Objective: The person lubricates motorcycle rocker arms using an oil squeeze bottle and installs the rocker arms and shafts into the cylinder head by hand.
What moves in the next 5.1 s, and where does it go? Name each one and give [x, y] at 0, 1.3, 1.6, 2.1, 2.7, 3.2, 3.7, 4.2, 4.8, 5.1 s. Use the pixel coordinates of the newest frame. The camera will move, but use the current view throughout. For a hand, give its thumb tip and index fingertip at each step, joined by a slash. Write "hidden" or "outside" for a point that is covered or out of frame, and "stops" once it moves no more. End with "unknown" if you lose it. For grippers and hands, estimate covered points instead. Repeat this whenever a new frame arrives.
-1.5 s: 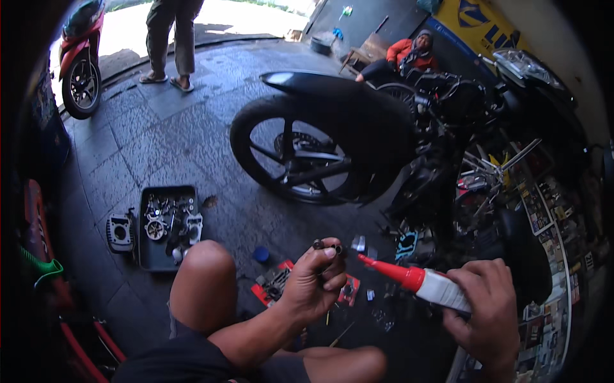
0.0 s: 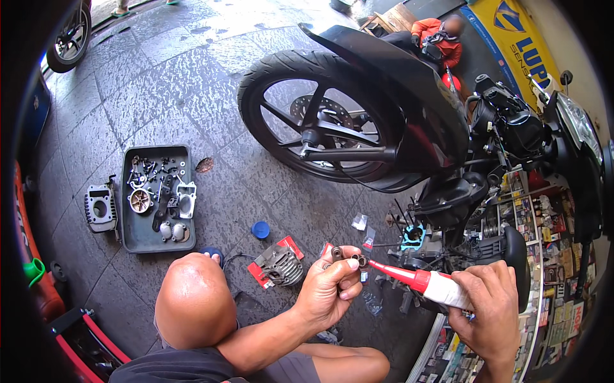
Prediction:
white oil squeeze bottle with red nozzle: [436, 286] [437, 281] [452, 273] [457, 270] [461, 272] [455, 269] [430, 285] [362, 234] [305, 204] [306, 202]
small metal rocker arms: [348, 257] [337, 243] [334, 242] [332, 240] [330, 244] [334, 247] [335, 260] [296, 223] [295, 217] [302, 208]
left hand: [355, 259]/[356, 249] [341, 246]/[343, 236] [338, 246]/[340, 236] [334, 244]/[339, 233] [335, 249]/[338, 236] [342, 251]/[343, 238] [354, 267]/[355, 251] [315, 223]/[311, 213] [306, 218]/[306, 213] [309, 207]/[308, 204]
right hand: [460, 307]/[460, 276] [424, 296]/[439, 274] [443, 288]/[455, 262] [452, 288]/[465, 259] [460, 288]/[468, 257] [470, 291]/[477, 257] [457, 298]/[458, 268] [357, 255]/[369, 237] [295, 205]/[308, 205] [303, 214]/[316, 211]

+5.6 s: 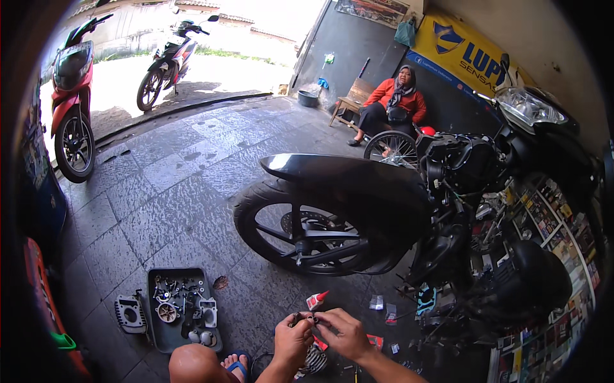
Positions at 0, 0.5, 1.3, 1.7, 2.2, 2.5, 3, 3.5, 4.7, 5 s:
small metal rocker arms: [306, 318] [270, 317] [285, 322] [283, 324] [284, 328] [295, 331] [295, 340] [295, 341] [306, 344] [305, 344]
left hand: [311, 318]/[308, 313] [281, 315]/[282, 311] [290, 315]/[294, 310] [281, 314]/[286, 308] [285, 317]/[289, 309] [291, 321]/[297, 316] [283, 325]/[304, 324] [287, 329]/[306, 325] [300, 342]/[319, 328] [296, 341]/[313, 324]
right hand: [318, 326]/[317, 314] [289, 321]/[289, 312] [318, 319]/[320, 310] [290, 330]/[292, 322] [291, 336]/[293, 329] [305, 330]/[303, 318] [305, 332]/[304, 325] [306, 337]/[300, 329] [310, 341]/[309, 330] [309, 339]/[311, 329]

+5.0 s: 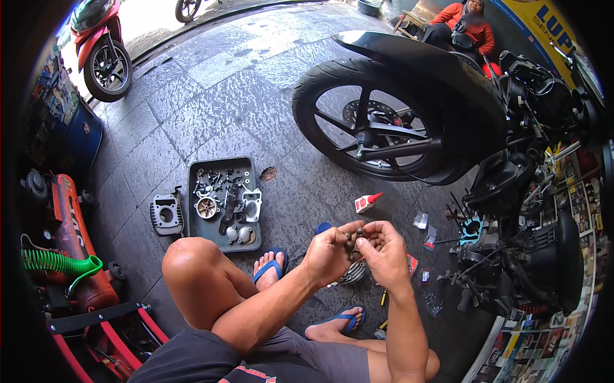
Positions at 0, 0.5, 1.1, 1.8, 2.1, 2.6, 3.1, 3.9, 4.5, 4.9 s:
small metal rocker arms: [354, 243] [353, 238] [369, 267] [372, 272] [375, 269] [367, 263] [367, 262] [375, 258] [380, 253] [384, 260]
left hand: [346, 238]/[367, 222] [346, 239]/[346, 229] [371, 254]/[374, 233] [375, 256]/[369, 255] [371, 253]/[370, 252] [368, 257]/[369, 254] [365, 255]/[366, 254] [372, 262]/[369, 258] [375, 257]/[375, 254] [380, 263]/[380, 261]
right hand: [360, 238]/[364, 227] [376, 240]/[378, 230] [375, 280]/[363, 261] [382, 283]/[370, 260] [382, 280]/[372, 259] [379, 275]/[370, 259] [379, 274]/[372, 260] [387, 266]/[390, 250] [396, 262]/[401, 244] [391, 263]/[398, 249]

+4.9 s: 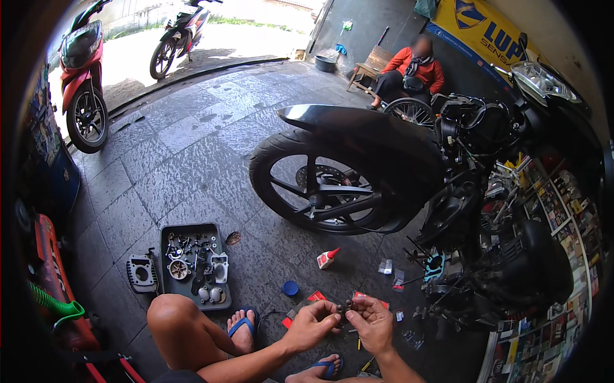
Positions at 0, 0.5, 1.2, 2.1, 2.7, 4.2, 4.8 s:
small metal rocker arms: [343, 307] [346, 306] [343, 310] [339, 330] [339, 334] [341, 328] [341, 325]
left hand: [340, 311]/[340, 309] [339, 309]/[342, 304] [340, 314]/[346, 307] [333, 326]/[345, 327] [337, 330]/[349, 330] [340, 326]/[348, 328] [339, 324]/[346, 325]
right hand: [351, 309]/[355, 297] [352, 309]/[357, 294] [349, 317]/[353, 302] [348, 329]/[344, 318] [345, 335]/[342, 322] [347, 328]/[342, 318] [348, 323]/[345, 312]

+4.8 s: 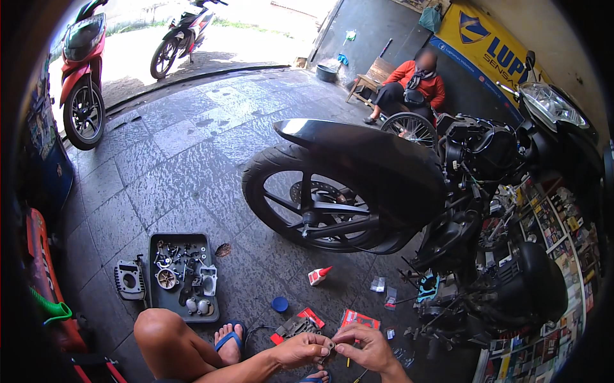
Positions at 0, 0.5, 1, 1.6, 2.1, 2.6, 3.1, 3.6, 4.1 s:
right hand: [337, 347]/[334, 337] [337, 353]/[332, 342] [336, 359]/[330, 347] [336, 358]/[332, 342] [336, 360]/[334, 345] [337, 364]/[332, 350] [344, 356]/[339, 343] stops

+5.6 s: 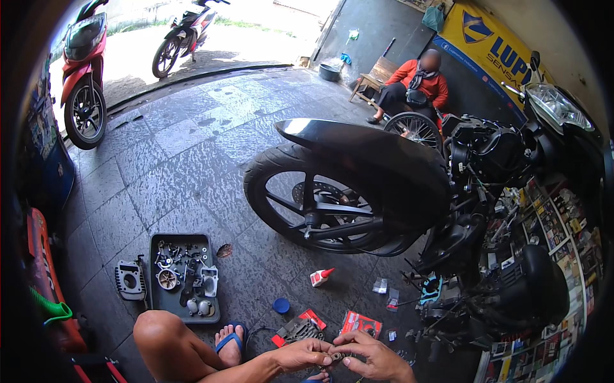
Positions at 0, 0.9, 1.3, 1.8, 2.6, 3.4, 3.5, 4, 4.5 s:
small metal rocker arms: [336, 357] [337, 357] [336, 357] [315, 319] [317, 329] [351, 377] [350, 375] [341, 362] [335, 365]
left hand: [331, 355]/[339, 357] [332, 357]/[341, 359] [330, 357]/[339, 356] [312, 320]/[317, 321] [310, 327]/[323, 329] [348, 378]/[348, 380] [347, 375]/[346, 377] [340, 363]/[341, 365] [333, 360]/[341, 362]
right hand: [342, 362]/[338, 350] [342, 360]/[337, 348] [342, 363]/[339, 349] [362, 338]/[363, 328] [357, 346]/[359, 333] [374, 344]/[376, 332] [373, 345]/[374, 333] [369, 352]/[369, 341] [354, 365]/[352, 353]

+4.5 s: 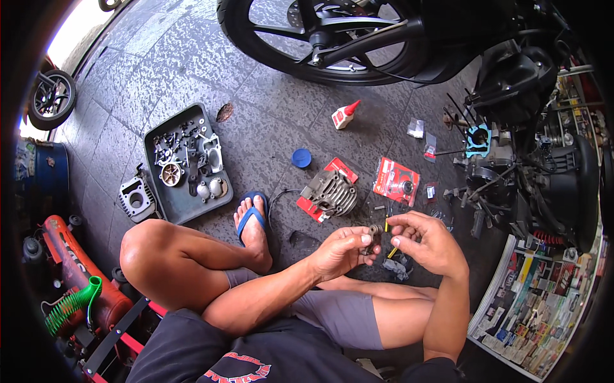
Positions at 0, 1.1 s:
small metal rocker arms: [372, 238] [380, 252]
left hand: [369, 232]/[379, 234] [373, 246]/[392, 248]
right hand: [396, 239]/[393, 220] [392, 254]/[385, 239]

